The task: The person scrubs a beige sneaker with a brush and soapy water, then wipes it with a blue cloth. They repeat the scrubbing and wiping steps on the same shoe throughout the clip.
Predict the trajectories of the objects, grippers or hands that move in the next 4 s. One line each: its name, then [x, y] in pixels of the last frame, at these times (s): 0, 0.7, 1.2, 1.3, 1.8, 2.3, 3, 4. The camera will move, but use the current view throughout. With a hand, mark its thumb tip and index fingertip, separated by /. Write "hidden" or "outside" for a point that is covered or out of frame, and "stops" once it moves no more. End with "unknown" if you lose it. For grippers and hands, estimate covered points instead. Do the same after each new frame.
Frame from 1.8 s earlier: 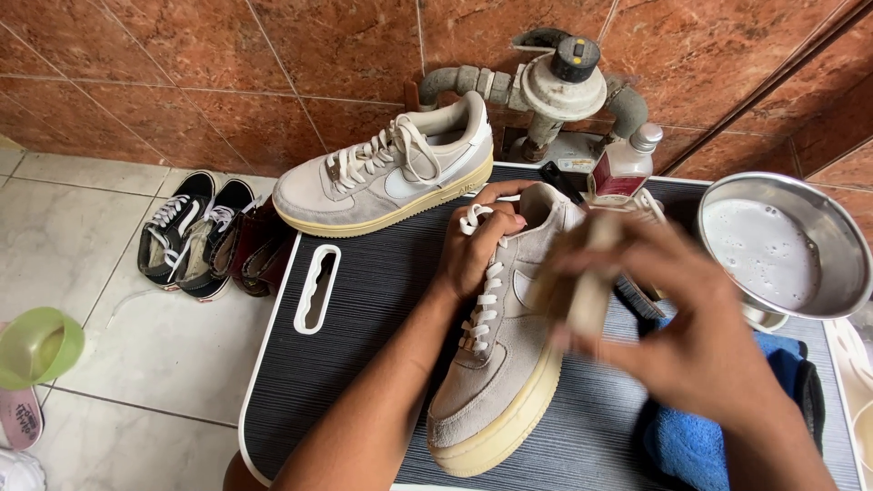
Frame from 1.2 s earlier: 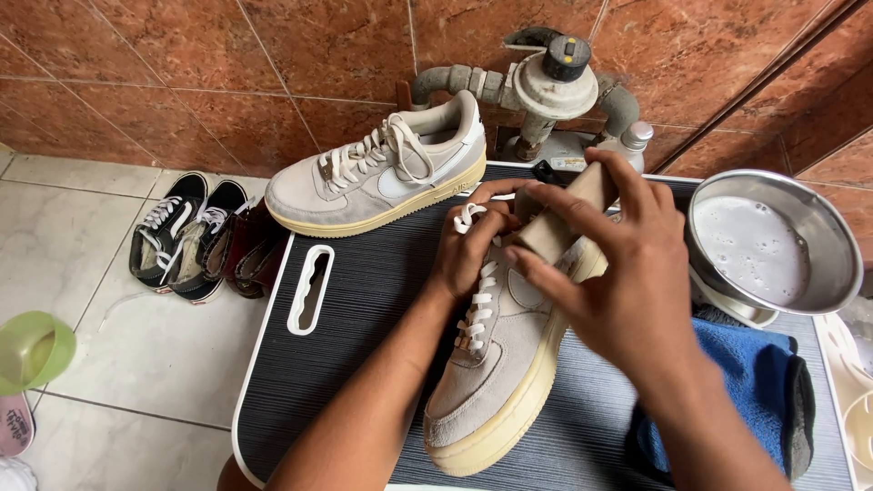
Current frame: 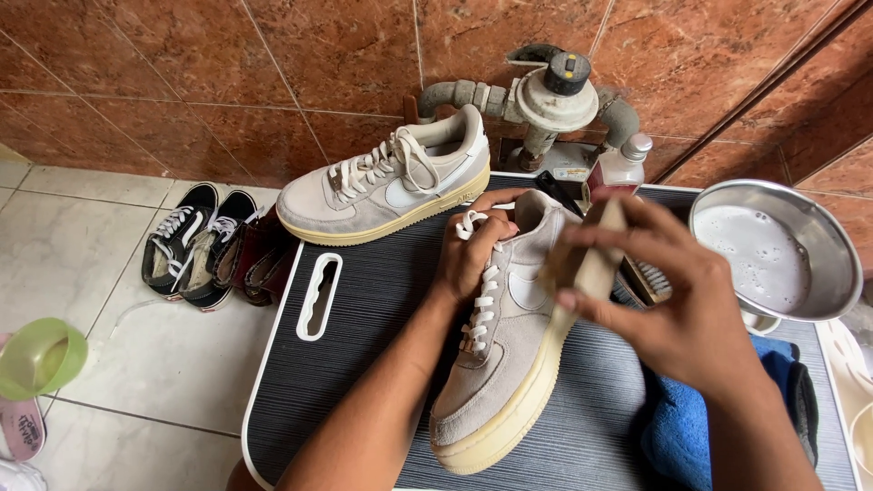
wooden brush with tan bristles: [589, 259] [530, 241] [605, 224] [618, 216] [575, 230] [608, 224] [593, 196] [606, 212]
left hand: [512, 226]/[529, 207] [503, 211]/[527, 201] [516, 228]/[534, 198] [517, 230]/[537, 207] [512, 229]/[533, 213] [513, 229]/[531, 224] [509, 227]/[529, 209] [510, 226]/[528, 221]
right hand: [563, 296]/[573, 228] [499, 278]/[507, 206] [586, 241]/[596, 192] [591, 230]/[605, 186] [540, 256]/[557, 198] [580, 248]/[595, 203] [538, 231]/[568, 180] [564, 261]/[586, 206]

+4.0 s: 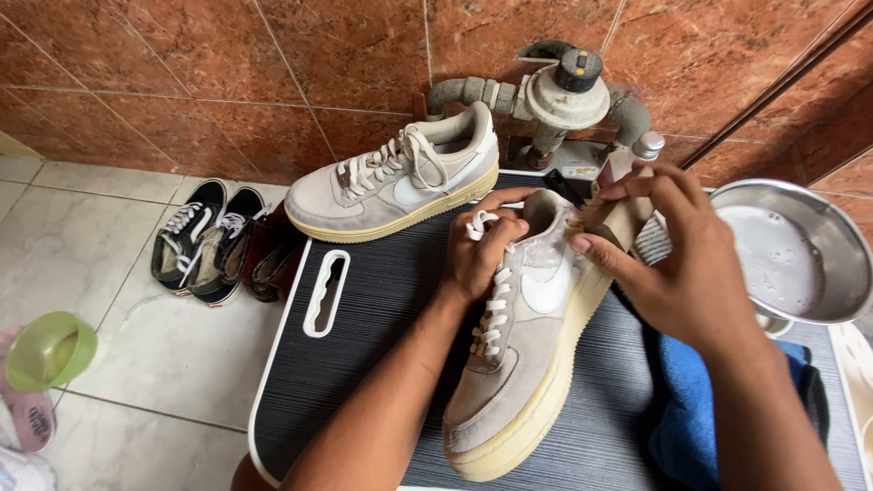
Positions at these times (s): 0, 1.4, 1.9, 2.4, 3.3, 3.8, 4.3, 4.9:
wooden brush with tan bristles: [614, 211] [611, 226] [543, 251] [626, 203] [628, 344] [603, 351] [593, 356] [593, 356]
blue microfiber cloth: [703, 406] [703, 406] [703, 406] [703, 406] [703, 406] [703, 406] [736, 397] [734, 407]
left hand: [516, 226]/[534, 220] [518, 226]/[535, 211] [513, 218]/[539, 203] [519, 225]/[537, 205] [515, 223]/[534, 205] [517, 224]/[535, 208] [515, 223]/[533, 205] [512, 224]/[540, 211]
right hand: [570, 261]/[593, 206] [538, 278]/[563, 229] [490, 311]/[488, 245] [561, 223]/[593, 188] [594, 409]/[605, 312] [567, 407]/[615, 309] [648, 417]/[693, 351] [756, 395]/[745, 393]

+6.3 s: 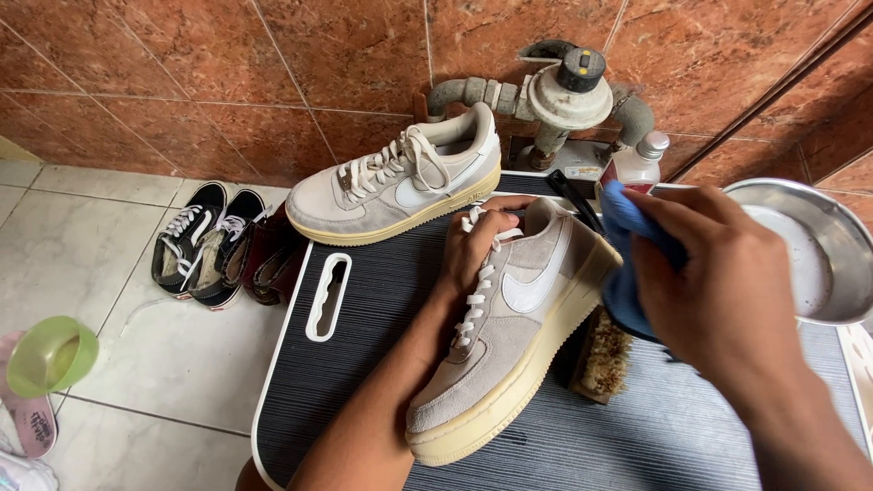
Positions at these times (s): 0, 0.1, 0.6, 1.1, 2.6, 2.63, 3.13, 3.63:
beige Nike sneaker: [514, 331] [509, 333] [508, 333] [513, 331] [498, 361] [493, 370] [516, 329] [521, 330]
blue microfiber cloth: [636, 259] [568, 263] [522, 269] [596, 242] [511, 292] [505, 303] [584, 429] [745, 412]
right hand: [633, 247]/[614, 203] [578, 273]/[547, 226] [531, 301]/[526, 247] [607, 235]/[597, 202] [499, 349]/[479, 292] [504, 366]/[472, 306] [620, 423]/[611, 446] [797, 367]/[844, 311]

